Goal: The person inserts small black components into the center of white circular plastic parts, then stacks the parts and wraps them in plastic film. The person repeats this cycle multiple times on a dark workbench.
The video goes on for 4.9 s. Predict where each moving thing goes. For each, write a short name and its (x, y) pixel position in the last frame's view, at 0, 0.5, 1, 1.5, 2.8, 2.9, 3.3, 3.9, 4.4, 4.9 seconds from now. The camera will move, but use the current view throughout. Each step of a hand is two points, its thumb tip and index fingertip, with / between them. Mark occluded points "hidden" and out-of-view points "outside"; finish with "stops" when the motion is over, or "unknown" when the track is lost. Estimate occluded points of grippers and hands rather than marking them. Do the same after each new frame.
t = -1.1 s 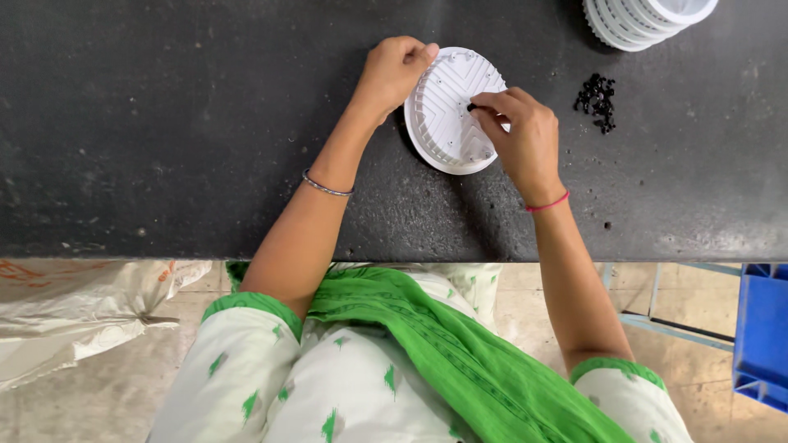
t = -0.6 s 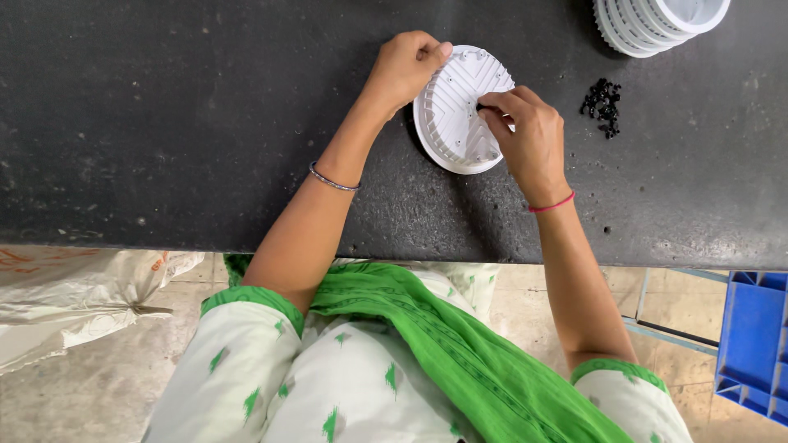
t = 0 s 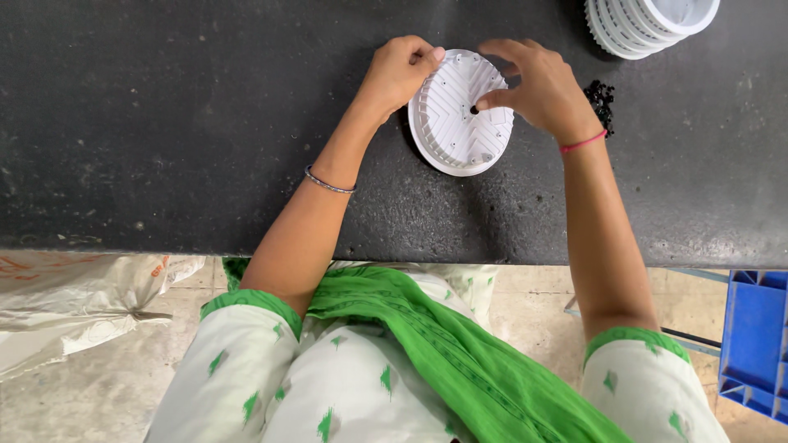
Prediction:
white circular plastic part: (461, 112) (459, 111) (457, 109) (602, 53) hidden hidden hidden hidden hidden outside
bunch of small black components: (601, 103) (601, 103) (601, 103) hidden (605, 98) (596, 101) (565, 118) (518, 143) (480, 164) (467, 163)
left hand: (441, 53)/(435, 61) (442, 50)/(435, 59) (424, 60)/(433, 54) (446, 42)/(453, 24) (426, 29)/(431, 25) (430, 32)/(435, 28) (529, 143)/(533, 141) (478, 135)/(501, 151) (469, 136)/(486, 138) (462, 130)/(477, 131)
right hand: (479, 111)/(483, 48) (474, 117)/(474, 41) (522, 99)/(537, 73) (632, 105)/(634, 90) (584, 88)/(604, 69) (574, 94)/(586, 74) (533, 134)/(542, 126) (544, 91)/(551, 117) (540, 141)/(540, 136) (508, 140)/(521, 121)

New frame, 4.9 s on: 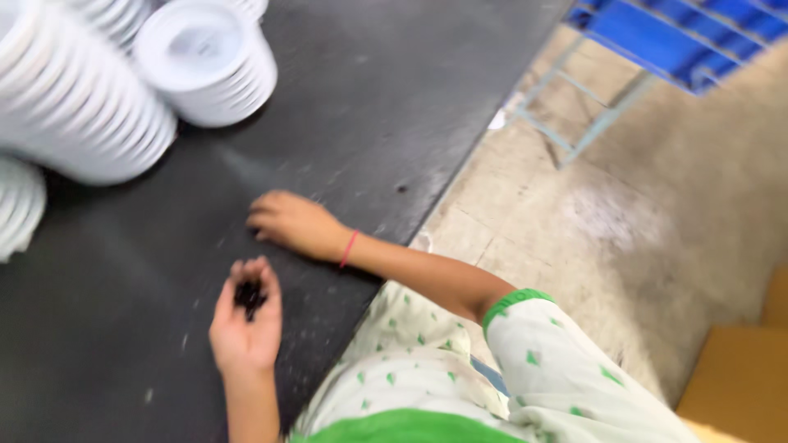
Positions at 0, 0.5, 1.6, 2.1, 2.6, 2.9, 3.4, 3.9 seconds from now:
bunch of small black components: (250, 297) (247, 292) (259, 285) (271, 265) (267, 254) (246, 289) (252, 268) outside
left hand: (230, 279)/(239, 265) (221, 278)/(237, 258) (226, 282)/(237, 269) (232, 267)/(246, 257) (227, 257)/(237, 243) (204, 284)/(213, 269) (208, 271)/(221, 258) outside
right hand: (263, 242)/(253, 222) (297, 232)/(271, 230) (309, 209)/(281, 196) (309, 226)/(282, 229) (254, 250)/(233, 249) (245, 273)/(227, 268) (249, 270)/(237, 268) (278, 316)/(259, 312)

